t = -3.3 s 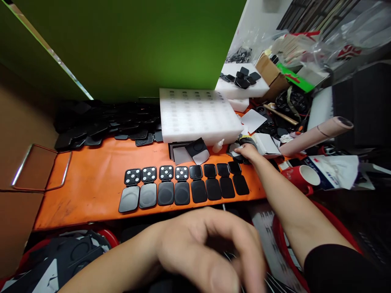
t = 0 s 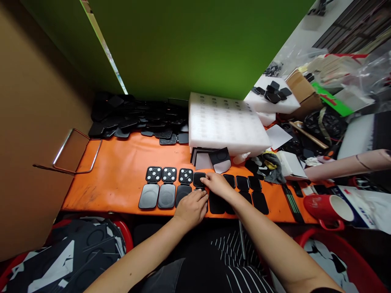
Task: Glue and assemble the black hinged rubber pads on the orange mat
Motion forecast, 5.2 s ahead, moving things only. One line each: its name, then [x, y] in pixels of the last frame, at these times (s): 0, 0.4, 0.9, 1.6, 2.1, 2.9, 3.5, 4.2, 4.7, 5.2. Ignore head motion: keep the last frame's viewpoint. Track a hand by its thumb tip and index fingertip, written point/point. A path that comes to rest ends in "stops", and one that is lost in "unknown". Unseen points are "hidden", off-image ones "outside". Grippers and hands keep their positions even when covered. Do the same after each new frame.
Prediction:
black square insert: hidden hidden hidden hidden hidden [249, 173] [205, 188] [185, 177] stops
left hand: [205, 203]/[210, 196] [205, 203]/[210, 196] [206, 204]/[208, 199] [206, 204]/[211, 197] [190, 206]/[197, 199] [192, 204]/[199, 198] [188, 197]/[186, 206] [185, 198]/[188, 191] stops
right hand: [202, 178]/[208, 184] [202, 178]/[205, 183] [200, 188]/[196, 184] [248, 168]/[248, 164] [248, 169]/[251, 163] [248, 170]/[254, 177] [206, 189]/[212, 192] [190, 176]/[195, 181] stops

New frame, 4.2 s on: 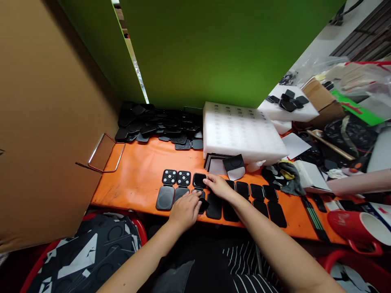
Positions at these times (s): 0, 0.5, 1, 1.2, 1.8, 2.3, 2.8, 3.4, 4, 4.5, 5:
black square insert: [203, 205] [203, 205] [203, 205] [202, 205] [204, 205] [203, 197] [184, 180] stops
left hand: [199, 202]/[202, 195] [199, 202]/[202, 195] [199, 202]/[202, 195] [199, 202]/[203, 195] [200, 202]/[203, 195] [197, 195]/[201, 193] [185, 201]/[190, 195] stops
right hand: [204, 180]/[209, 186] [203, 180]/[207, 186] [202, 179]/[206, 186] [202, 179]/[205, 185] [203, 179]/[207, 183] [203, 195]/[210, 200] [188, 178]/[193, 183] [186, 177]/[192, 183] [185, 175]/[190, 181] [184, 176]/[192, 177] [181, 187]/[178, 183]

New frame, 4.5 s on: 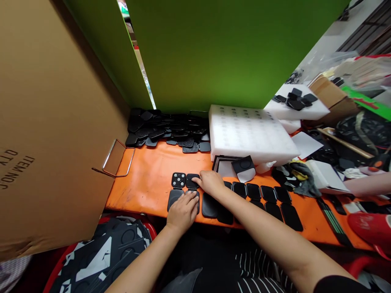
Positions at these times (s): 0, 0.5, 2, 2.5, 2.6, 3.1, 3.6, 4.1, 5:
black hinged rubber pad: [177, 191] [177, 191] [181, 190] [204, 205] [215, 211] [236, 223] [237, 225] [236, 223] [234, 217]
black square insert: [192, 181] [194, 180] [203, 182] stops
black square insert: hidden hidden [280, 188] [254, 199] [247, 199] [232, 200] stops
left hand: [195, 204]/[199, 198] [196, 204]/[199, 199] [186, 196]/[172, 186] [208, 209]/[207, 197] [218, 213]/[217, 199] [241, 226]/[235, 208] [243, 228]/[236, 210] [243, 227]/[236, 210] [242, 223]/[233, 205]
right hand: [193, 179]/[201, 179] [191, 190]/[188, 186] [287, 190]/[284, 194] [261, 198]/[260, 205] [253, 198]/[253, 206] [239, 200]/[241, 207] [241, 200]/[243, 208] [240, 200]/[246, 209] [236, 198]/[248, 206]

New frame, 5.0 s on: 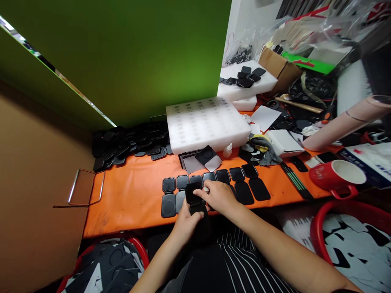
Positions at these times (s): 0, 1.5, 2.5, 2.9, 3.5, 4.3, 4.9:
black hinged rubber pad: [197, 209] [142, 205] [149, 201] stops
black hinged rubber pad: [181, 194] [181, 194] [178, 197] [174, 203] [177, 196] stops
black hinged rubber pad: [196, 181] [196, 181] [196, 181] [196, 181] [196, 201] [194, 195] [193, 193]
black hinged rubber pad: [210, 181] [210, 181] [210, 181] [210, 181] [210, 181] [211, 195] [209, 190]
black hinged rubber pad: [225, 182] [225, 182] [225, 182] [225, 182] [225, 182] [225, 182] [227, 192]
black square insert: [196, 179] [196, 179] [196, 179] [196, 179] [195, 189] hidden hidden
left hand: [203, 212]/[198, 198] [148, 208]/[145, 200] [170, 211]/[168, 195] [167, 208]/[166, 194] [184, 213]/[185, 195] [199, 212]/[199, 192] [201, 210]/[202, 190]
right hand: [195, 191]/[208, 195] [167, 230]/[162, 203] [185, 228]/[176, 201] [182, 191]/[179, 192] [204, 226]/[190, 207] [218, 219]/[207, 198] [214, 177]/[212, 169]

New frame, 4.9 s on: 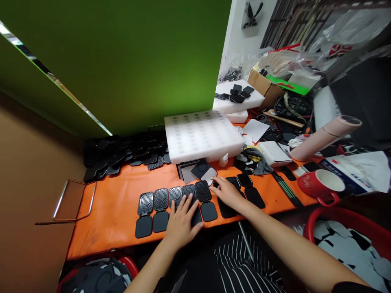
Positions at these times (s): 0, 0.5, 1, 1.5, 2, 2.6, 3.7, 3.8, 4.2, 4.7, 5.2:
black hinged rubber pad: [236, 188] [236, 188] [236, 188] [236, 188] [239, 202] [236, 193] stops
black hinged rubber pad: [251, 192] [251, 192] [251, 192] [251, 192] [251, 192] [251, 193] [253, 194] [255, 194] [255, 196] [257, 199] [257, 199]
small white glue bottle: [224, 161] [224, 161] [224, 161] [224, 161] [224, 161] [224, 161] [224, 161] [224, 161] [224, 161] [240, 169] [233, 170]
left hand: [199, 222]/[199, 200] [210, 221]/[209, 201] [210, 221]/[209, 200] [211, 222]/[211, 202] [231, 220]/[228, 199] [231, 220]/[228, 198] [246, 220]/[242, 199] [247, 220]/[242, 198] [256, 228]/[253, 205] [249, 216]/[243, 198] [247, 215]/[243, 199]
right hand: [211, 187]/[209, 179] [228, 226]/[218, 203] [237, 199]/[227, 194] [226, 185]/[224, 179] [248, 220]/[236, 204] [243, 189]/[242, 178] [249, 183]/[249, 179] [250, 181]/[250, 177] [230, 157]/[224, 160] [236, 165]/[238, 167] [228, 165]/[230, 168]

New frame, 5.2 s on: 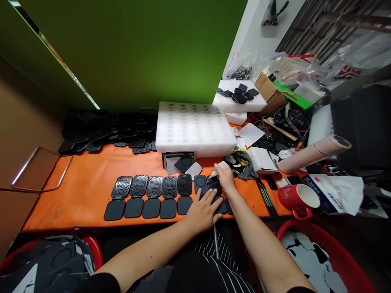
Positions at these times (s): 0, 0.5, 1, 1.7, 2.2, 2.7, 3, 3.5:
small white glue bottle: [219, 169] [219, 169] [221, 168] [227, 175] [237, 172] [238, 170] [248, 180] [248, 180]
right hand: [215, 163]/[216, 167] [215, 162]/[216, 167] [217, 162]/[219, 166] [224, 170]/[224, 174] [237, 165]/[235, 170] [235, 164]/[235, 169] [245, 172]/[243, 178] [246, 173]/[244, 177]

